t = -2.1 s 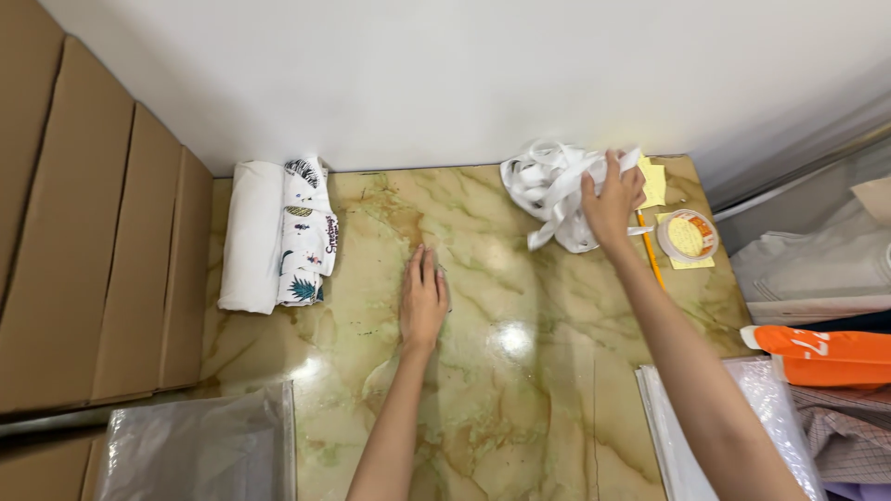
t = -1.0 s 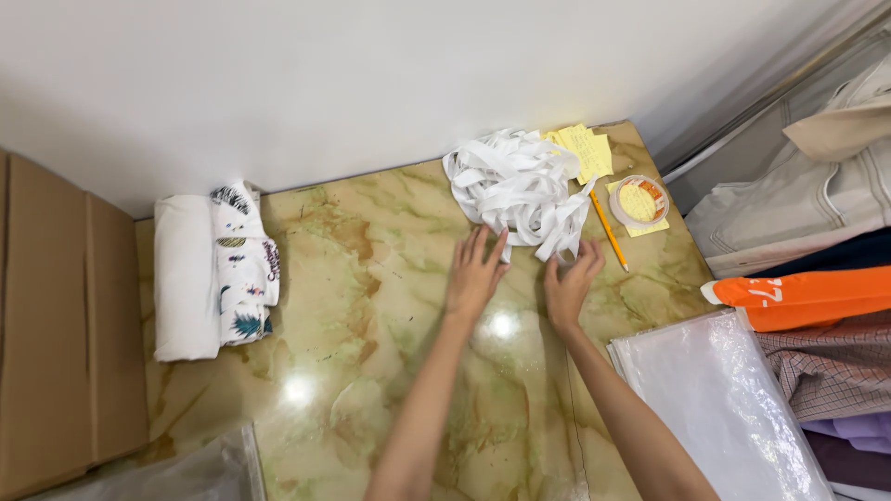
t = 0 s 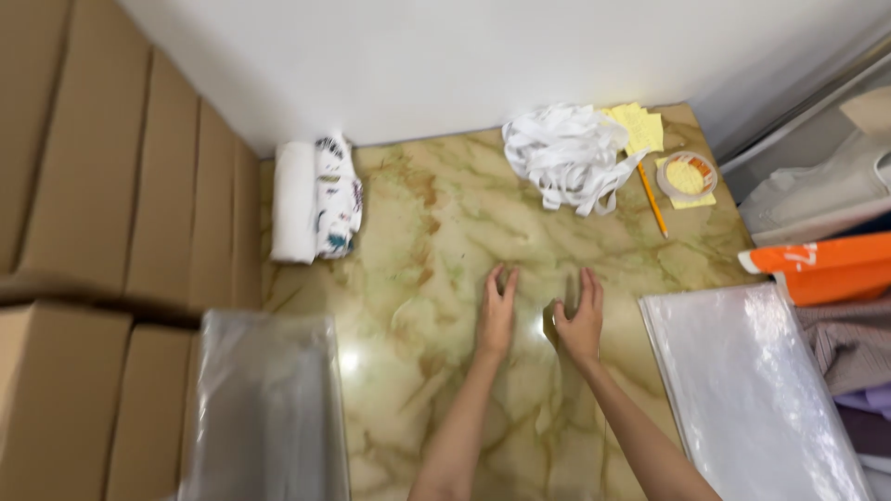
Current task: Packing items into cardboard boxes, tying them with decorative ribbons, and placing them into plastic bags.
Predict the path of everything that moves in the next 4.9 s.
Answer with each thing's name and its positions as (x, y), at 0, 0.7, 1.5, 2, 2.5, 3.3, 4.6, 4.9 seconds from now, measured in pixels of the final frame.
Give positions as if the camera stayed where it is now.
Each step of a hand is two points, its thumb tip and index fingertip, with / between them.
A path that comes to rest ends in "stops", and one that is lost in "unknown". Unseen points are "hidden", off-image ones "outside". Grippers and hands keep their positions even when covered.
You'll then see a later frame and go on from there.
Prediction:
clear plastic zip bag: (267, 411) (274, 404) (355, 381) (435, 392) (483, 393) (496, 378) (537, 386) (520, 360)
rolled gray garment: hidden (251, 465) (289, 464) outside outside (391, 476) (380, 499) (382, 463)
left hand: (514, 279)/(503, 263) (367, 434)/(348, 417) (434, 381)/(437, 380) (513, 369)/(530, 387) (582, 373)/(578, 394) (387, 399)/(371, 374) (372, 435)/(361, 406) (389, 451)/(371, 411)
right hand: (558, 303)/(583, 267) (498, 365)/(508, 335) (450, 385)/(455, 365) (540, 347)/(550, 339) (595, 352)/(586, 346) (521, 350)/(487, 373) (388, 458)/(405, 417) (378, 437)/(397, 404)

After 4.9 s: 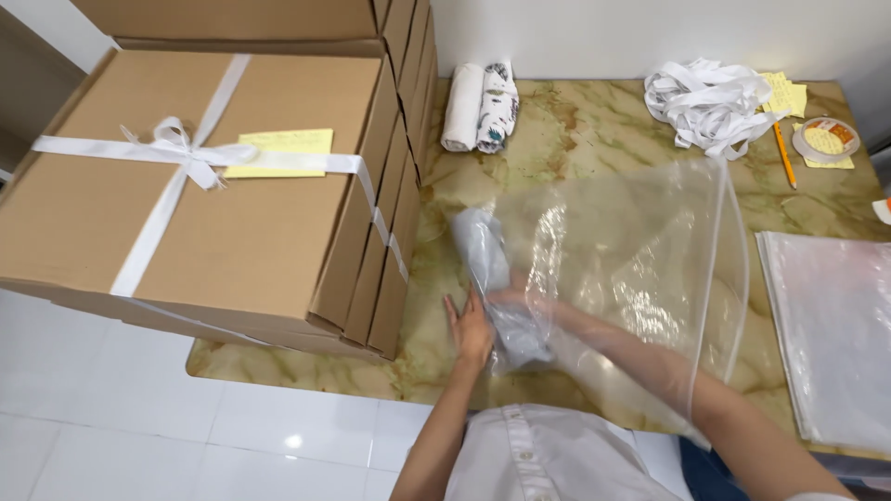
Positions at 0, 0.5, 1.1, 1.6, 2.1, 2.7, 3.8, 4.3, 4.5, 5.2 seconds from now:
clear plastic zip bag: (606, 278) (680, 286) (655, 308) (538, 261) (553, 264) stops
rolled gray garment: (497, 287) (583, 256) (626, 261) (734, 295) (659, 211) (482, 112) (474, 111) (466, 107) stops
left hand: (482, 318)/(473, 285) (510, 288)/(490, 271) (530, 239)/(529, 246) (421, 250)/(421, 253) (570, 201)/(563, 217) (497, 133)/(466, 142) (478, 126)/(445, 134) (529, 226)/(517, 205) (561, 217)/(556, 201) (485, 200)/(475, 183)
right hand: (481, 297)/(492, 291) (565, 262)/(580, 250) (618, 267)/(630, 259) (721, 281)/(740, 283) (665, 181)/(663, 195) (555, 192)/(567, 182) (565, 216)/(558, 201) (598, 233)/(609, 215) (602, 213)/(609, 196) (606, 218)/(619, 193)

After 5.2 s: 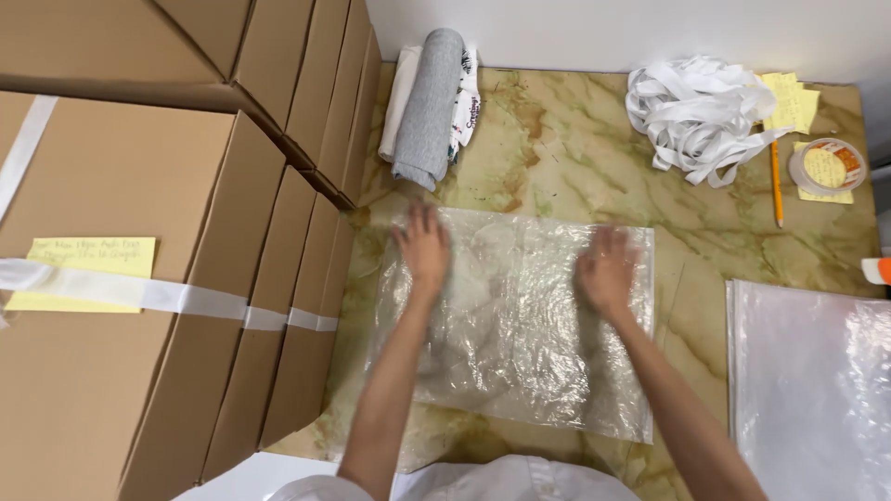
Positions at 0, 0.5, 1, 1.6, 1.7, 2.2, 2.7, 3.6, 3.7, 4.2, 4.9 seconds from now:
clear plastic zip bag: (515, 317) (515, 317) (515, 317) (515, 317) (515, 317) (515, 317) (503, 319) (542, 312) (546, 315) (565, 328) (571, 323)
left hand: (444, 228)/(434, 206) (416, 289)/(400, 265) (411, 342)/(397, 315) (397, 348)/(382, 323) (396, 351)/(380, 326) (395, 351)/(380, 326) (390, 351)/(376, 326) (503, 322)/(500, 322) (540, 320)/(535, 322) (559, 326)/(556, 308) (563, 350)/(557, 315)
right hand: (580, 256)/(598, 226) (604, 307)/(617, 282) (584, 372)/(587, 345) (476, 392)/(466, 362) (527, 390)/(520, 360) (654, 411)/(658, 404) (639, 417)/(643, 418) (597, 368)/(602, 340) (596, 368)/(601, 340) (650, 356)/(614, 363) (633, 352)/(640, 373)

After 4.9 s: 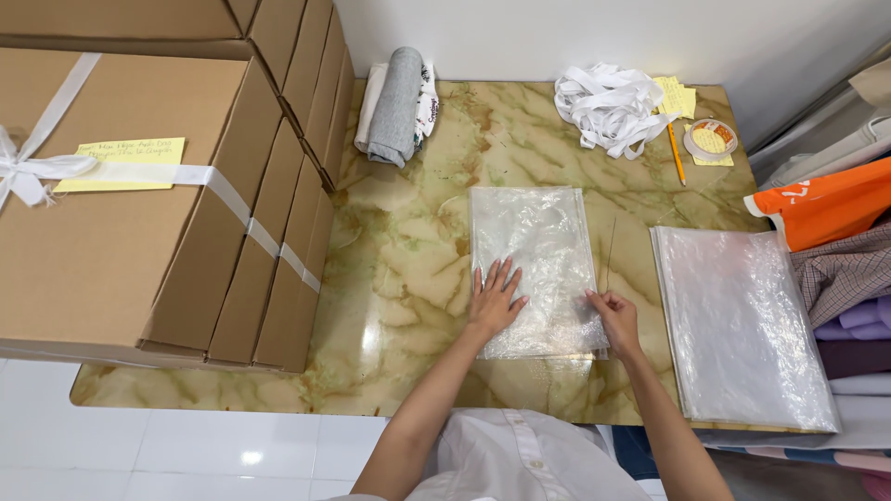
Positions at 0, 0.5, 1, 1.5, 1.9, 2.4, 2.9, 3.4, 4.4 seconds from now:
clear plastic zip bag: (533, 270) (537, 271) (537, 268) (536, 268) (536, 268) (536, 268) (536, 268) (536, 268) (596, 272)
left hand: (529, 298)/(521, 271) (534, 301)/(527, 273) (534, 301)/(532, 274) (528, 293)/(528, 270) (509, 254)/(505, 231) (510, 223)/(502, 203) (543, 253)/(540, 232) (510, 293)/(506, 269) (585, 264)/(575, 246)
right hand: (588, 290)/(596, 307) (593, 296)/(598, 292) (600, 286)/(601, 286) (569, 294)/(577, 270) (567, 277)/(578, 269) (556, 231)/(568, 208) (562, 231)/(570, 208) (537, 305)/(541, 284) (624, 305)/(630, 293)

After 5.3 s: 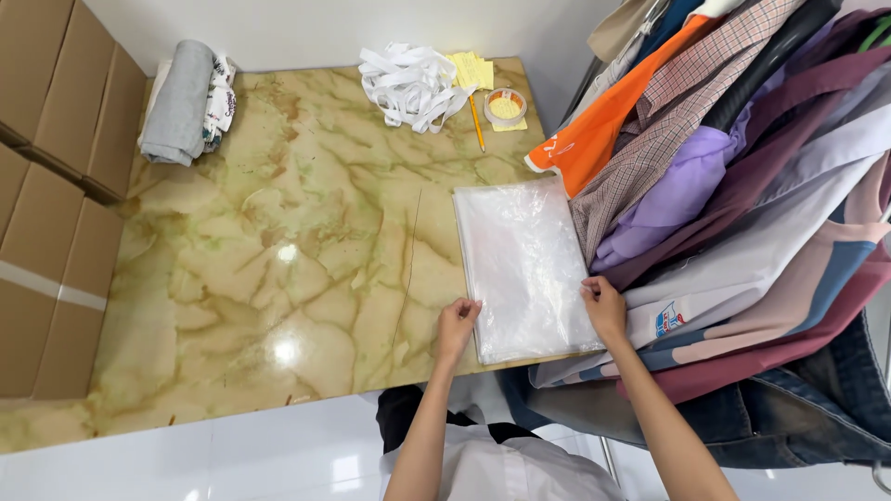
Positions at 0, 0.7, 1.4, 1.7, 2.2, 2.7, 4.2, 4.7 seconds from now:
left hand: (480, 303)/(480, 308) (483, 316)/(473, 320) (520, 313)/(510, 291) (524, 314)/(514, 288) (522, 309)/(513, 285) (486, 232)/(474, 214) (528, 306)/(512, 279) (443, 258)/(444, 249)
right hand: (583, 289)/(584, 284) (574, 300)/(576, 278) (529, 313)/(543, 287) (529, 309)/(537, 288) (542, 281)/(550, 254) (543, 280)/(552, 254) (540, 298)/(546, 275) (488, 247)/(483, 223)

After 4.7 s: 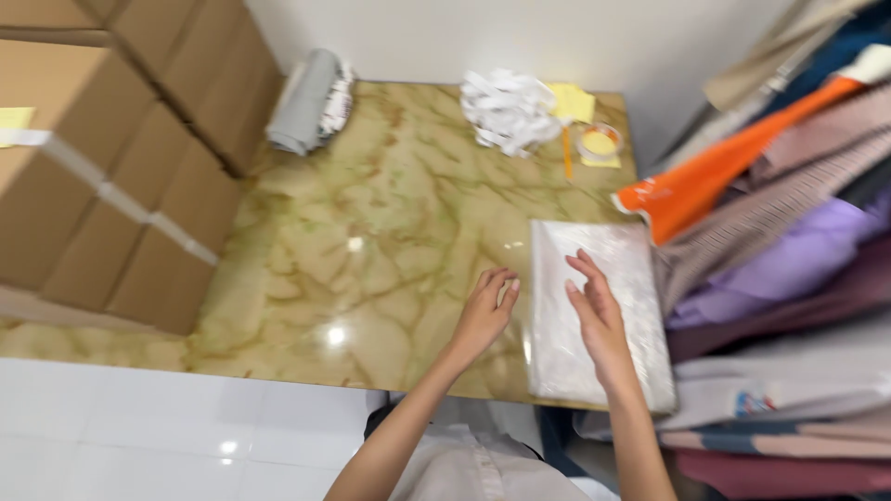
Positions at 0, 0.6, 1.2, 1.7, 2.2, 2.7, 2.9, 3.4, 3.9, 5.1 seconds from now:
cardboard box tied with white ribbon: (49, 160) (49, 160) (49, 160) (34, 177) (135, 159) (167, 164) (231, 181) (366, 231) (384, 253) (363, 260)
yellow handwritten note: (14, 125) (14, 125) (14, 125) (16, 133) (109, 113) (154, 119) (233, 136) (388, 208) (413, 236) (565, 209)
left hand: (516, 283)/(518, 274) (211, 144)/(252, 143) (3, 120)/(35, 123) (66, 136)/(84, 141) (61, 153)/(86, 145) (92, 150)/(119, 149) (42, 150)/(68, 142) (292, 188)/(290, 168) (356, 224)/(353, 202) (467, 190)/(458, 175)
right hand: (570, 283)/(568, 256) (381, 190)/(386, 172) (88, 166)/(94, 136) (100, 168)/(82, 149) (221, 125)/(223, 126) (225, 129)/(233, 141) (383, 148)/(381, 152) (505, 239)/(498, 238) (470, 250)/(469, 246) (565, 232)/(574, 227)

